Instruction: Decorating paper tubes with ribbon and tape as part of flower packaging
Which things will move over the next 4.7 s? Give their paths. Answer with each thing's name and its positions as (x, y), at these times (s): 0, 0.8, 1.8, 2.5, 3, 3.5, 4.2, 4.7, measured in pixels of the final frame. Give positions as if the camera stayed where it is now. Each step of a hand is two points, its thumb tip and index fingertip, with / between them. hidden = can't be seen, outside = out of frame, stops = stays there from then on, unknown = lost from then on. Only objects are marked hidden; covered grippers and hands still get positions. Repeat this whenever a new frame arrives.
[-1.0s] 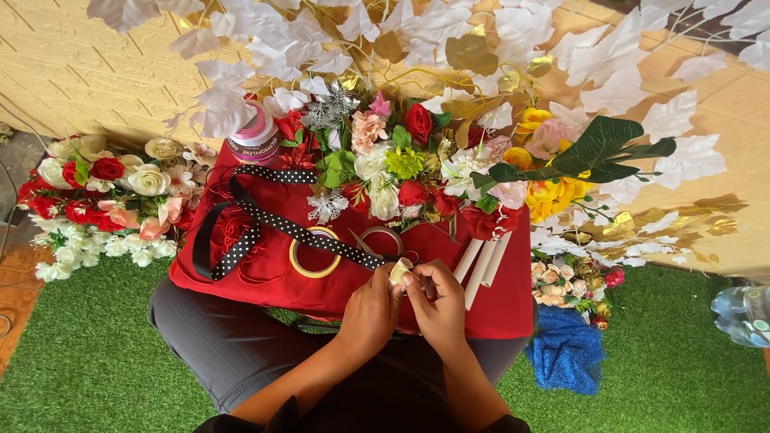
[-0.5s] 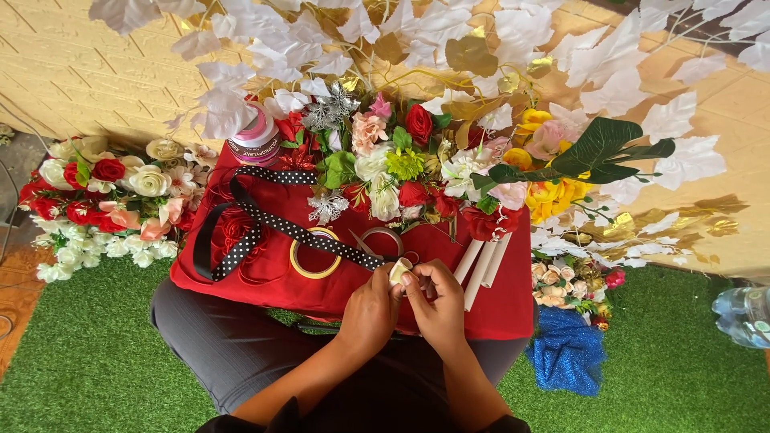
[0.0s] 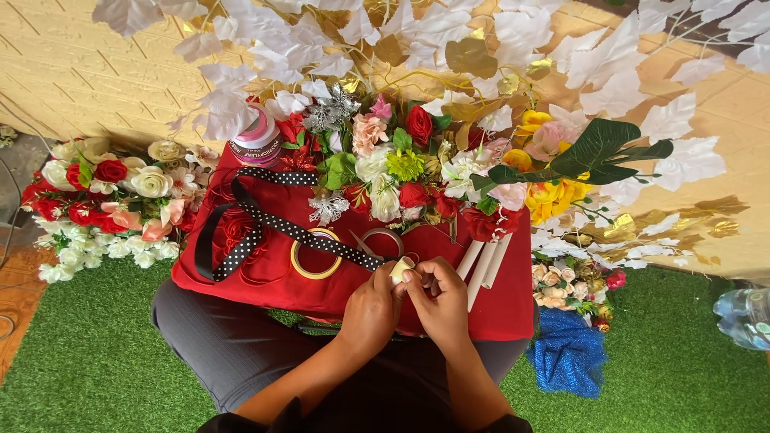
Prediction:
white paper tube: (396, 278) (391, 282) (389, 282) (387, 288) (374, 316) (375, 312) (365, 318) (365, 328)
left hand: (406, 284)/(394, 267) (402, 286)/(383, 269) (407, 287)/(390, 261) (402, 286)/(393, 263) (391, 283)/(399, 268) (406, 278)/(406, 259) (395, 272)/(400, 254) (385, 294)/(394, 261)
right hand: (406, 273)/(412, 282) (402, 268)/(415, 273) (401, 268)/(418, 271) (411, 265)/(419, 273) (409, 269)/(413, 263) (418, 261)/(406, 260) (412, 272)/(408, 265) (404, 275)/(405, 278)

